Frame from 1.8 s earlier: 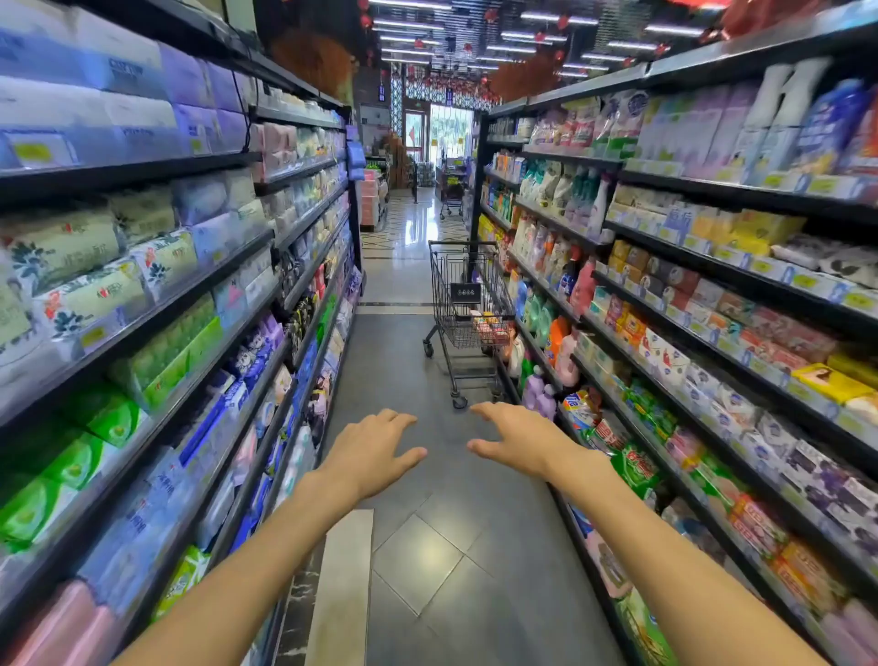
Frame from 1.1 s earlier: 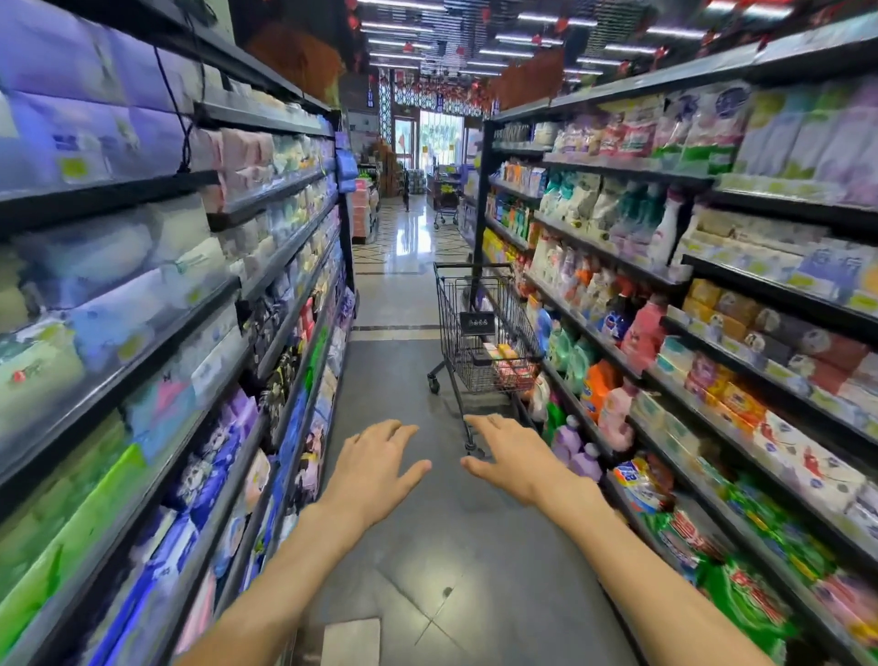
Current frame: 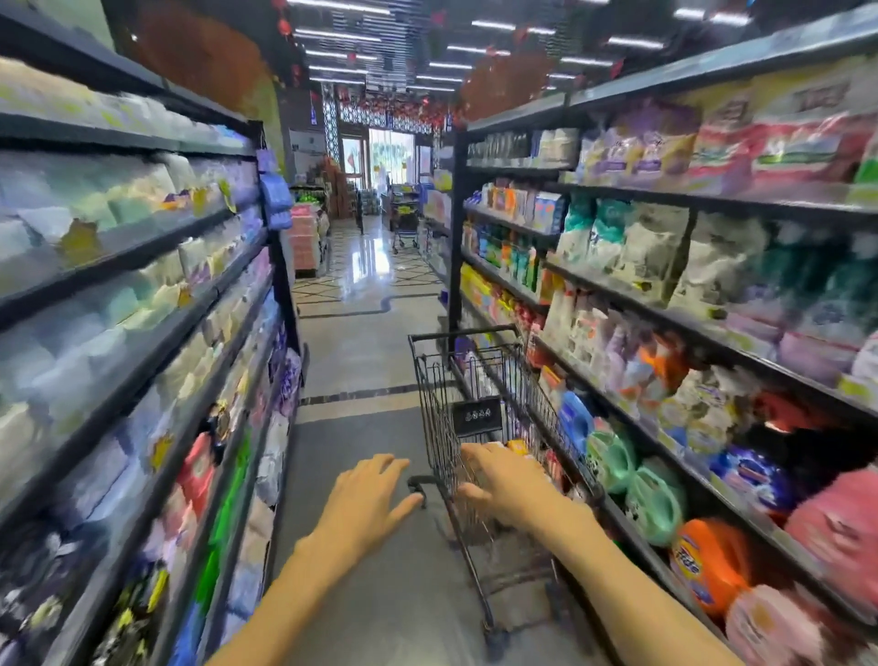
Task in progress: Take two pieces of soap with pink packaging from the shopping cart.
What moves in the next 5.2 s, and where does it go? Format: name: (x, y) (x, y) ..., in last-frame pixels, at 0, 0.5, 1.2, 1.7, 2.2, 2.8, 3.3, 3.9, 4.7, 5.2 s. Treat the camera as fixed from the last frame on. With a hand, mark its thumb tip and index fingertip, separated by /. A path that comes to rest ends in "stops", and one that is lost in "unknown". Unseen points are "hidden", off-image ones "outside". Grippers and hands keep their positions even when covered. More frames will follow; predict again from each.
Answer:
pink and white soap box: (521, 486) (521, 486) (521, 486) (521, 486) (521, 486) (521, 486) (521, 486) (521, 486) (520, 484) (520, 466)
pink soap box: (536, 510) (536, 510) (536, 510) (536, 510) (536, 510) (536, 510) (536, 510) (534, 499) (536, 496) (537, 482)
left hand: (424, 489)/(406, 456) (413, 369)/(409, 353) (496, 338)/(503, 332) (516, 368)/(526, 368) (518, 400)/(526, 404) (509, 451)/(512, 458) (509, 455)/(511, 461) (519, 472)/(520, 469) (516, 481)/(520, 472) (517, 460)/(522, 458)
right hand: (460, 485)/(464, 444) (434, 363)/(442, 344) (510, 335)/(524, 327) (534, 369)/(554, 370) (541, 410)/(560, 415) (542, 494)/(553, 517) (536, 501)/(541, 523) (535, 495)/(537, 506) (538, 495)/(540, 499) (538, 481)/(543, 485)

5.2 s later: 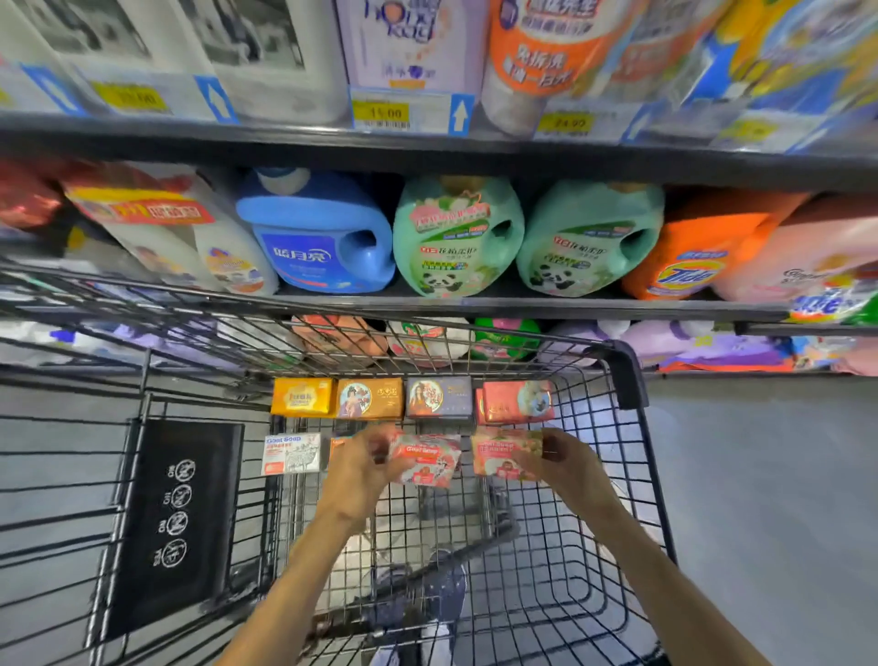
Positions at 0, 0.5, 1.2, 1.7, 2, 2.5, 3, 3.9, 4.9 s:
pink and white soap box: (424, 460) (483, 421) hidden hidden hidden hidden hidden hidden outside
pink soap box: (506, 455) (699, 462) hidden hidden hidden hidden hidden hidden outside
left hand: (411, 465)/(401, 442) (459, 448)/(433, 377) unknown
right hand: (514, 457)/(520, 446) (741, 503)/(744, 438) unknown

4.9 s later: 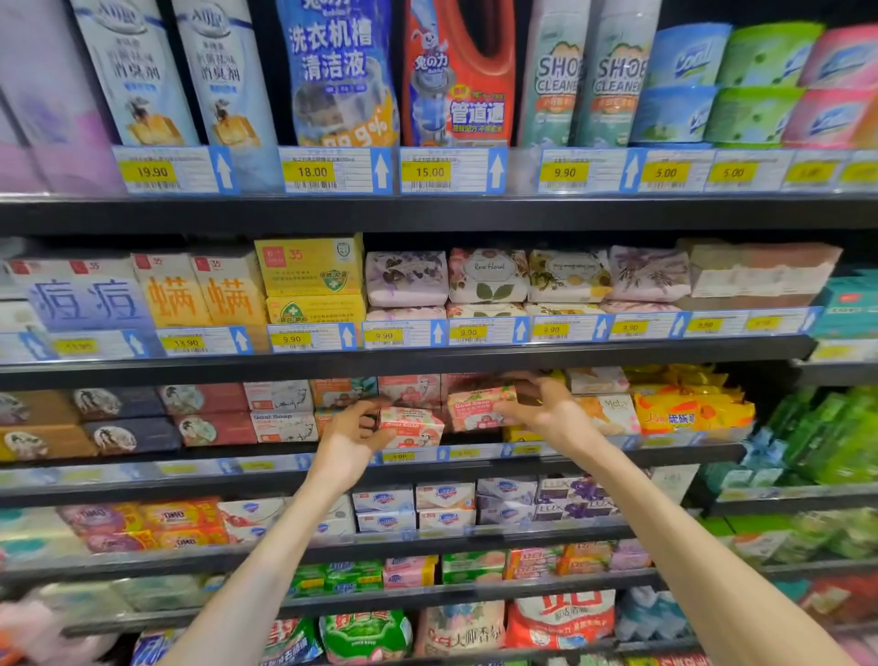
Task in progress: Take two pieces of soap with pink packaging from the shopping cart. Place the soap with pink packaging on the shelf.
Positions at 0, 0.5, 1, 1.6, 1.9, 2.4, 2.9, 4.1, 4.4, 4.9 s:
pink soap box: (481, 408) (473, 410) (468, 422) (468, 424) (468, 425) (468, 427) (468, 427) hidden hidden hidden
left hand: (394, 431)/(387, 405) (396, 434)/(391, 408) (392, 433)/(386, 408) (391, 431)/(388, 406) (393, 431)/(389, 406) (386, 431)/(383, 409) (282, 515)/(269, 479) unknown
right hand: (492, 403)/(500, 378) (485, 407)/(492, 382) (482, 421)/(489, 394) (477, 427)/(484, 397) (479, 428)/(482, 400) (476, 430)/(483, 411) (351, 484)/(346, 451) unknown

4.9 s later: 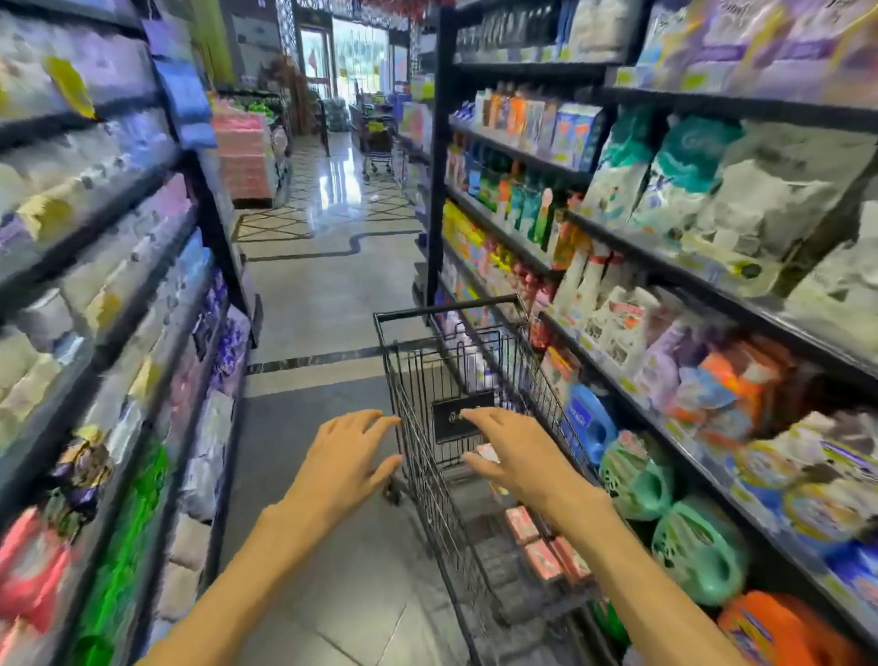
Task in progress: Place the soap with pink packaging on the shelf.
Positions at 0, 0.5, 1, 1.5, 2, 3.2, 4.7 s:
pink and white soap box: (521, 525) (521, 525) (521, 525) (521, 525) (521, 525) (510, 524) (531, 491)
pink soap box: (543, 560) (543, 560) (543, 560) (543, 560) (543, 560) (538, 557) (550, 528)
left hand: (401, 457)/(394, 420) (480, 375)/(488, 354) (539, 396)/(553, 393) (527, 454)/(539, 455) (523, 506)/(525, 508) (499, 516)/(511, 511) (520, 484)/(536, 481)
right hand: (462, 452)/(463, 405) (514, 376)/(531, 352) (575, 402)/(600, 392) (556, 479)/(576, 487) (543, 533)/(562, 538) (538, 552)/(546, 570) (545, 534)/(561, 533)

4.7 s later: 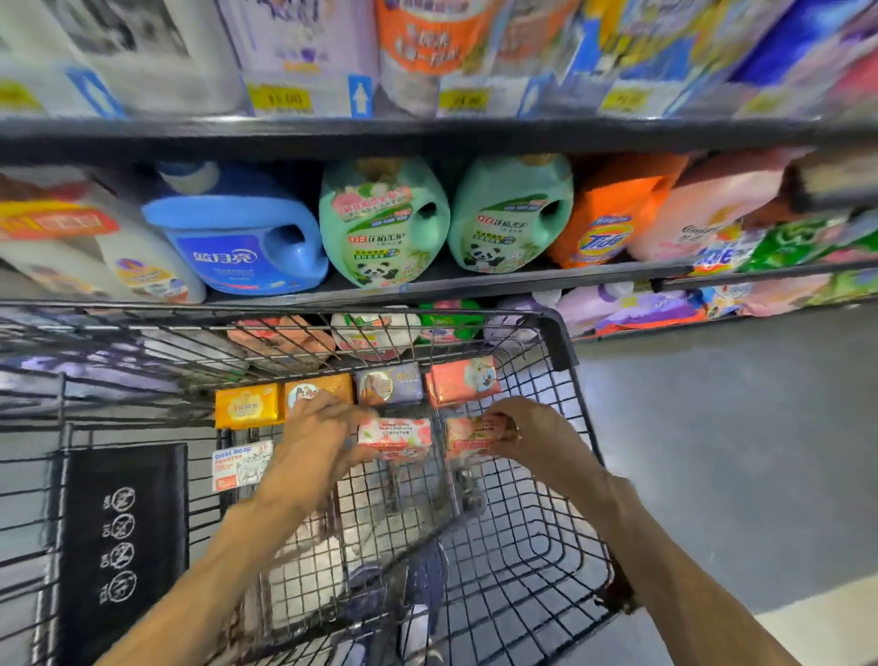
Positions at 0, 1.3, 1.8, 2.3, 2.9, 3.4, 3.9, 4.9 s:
pink and white soap box: (394, 438) hidden hidden outside outside outside outside outside
pink soap box: (477, 435) hidden hidden hidden outside outside outside outside

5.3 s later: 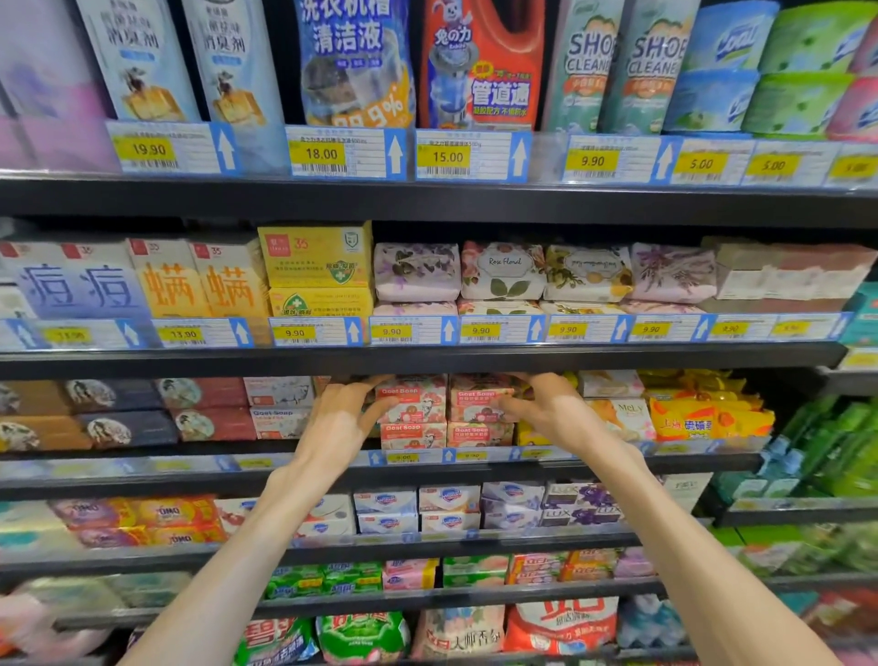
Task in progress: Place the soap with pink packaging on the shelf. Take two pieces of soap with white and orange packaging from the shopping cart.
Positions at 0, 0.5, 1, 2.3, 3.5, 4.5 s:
pink and white soap box: (410, 402) (410, 403) (412, 402) (371, 441) hidden hidden
pink soap box: (481, 402) (480, 402) (481, 401) (409, 440) hidden hidden
left hand: (395, 401)/(385, 381) (396, 400)/(386, 378) (398, 400)/(384, 382) outside unknown
right hand: (493, 398)/(502, 370) (496, 397)/(509, 385) (493, 397)/(500, 377) outside/(5, 637) unknown

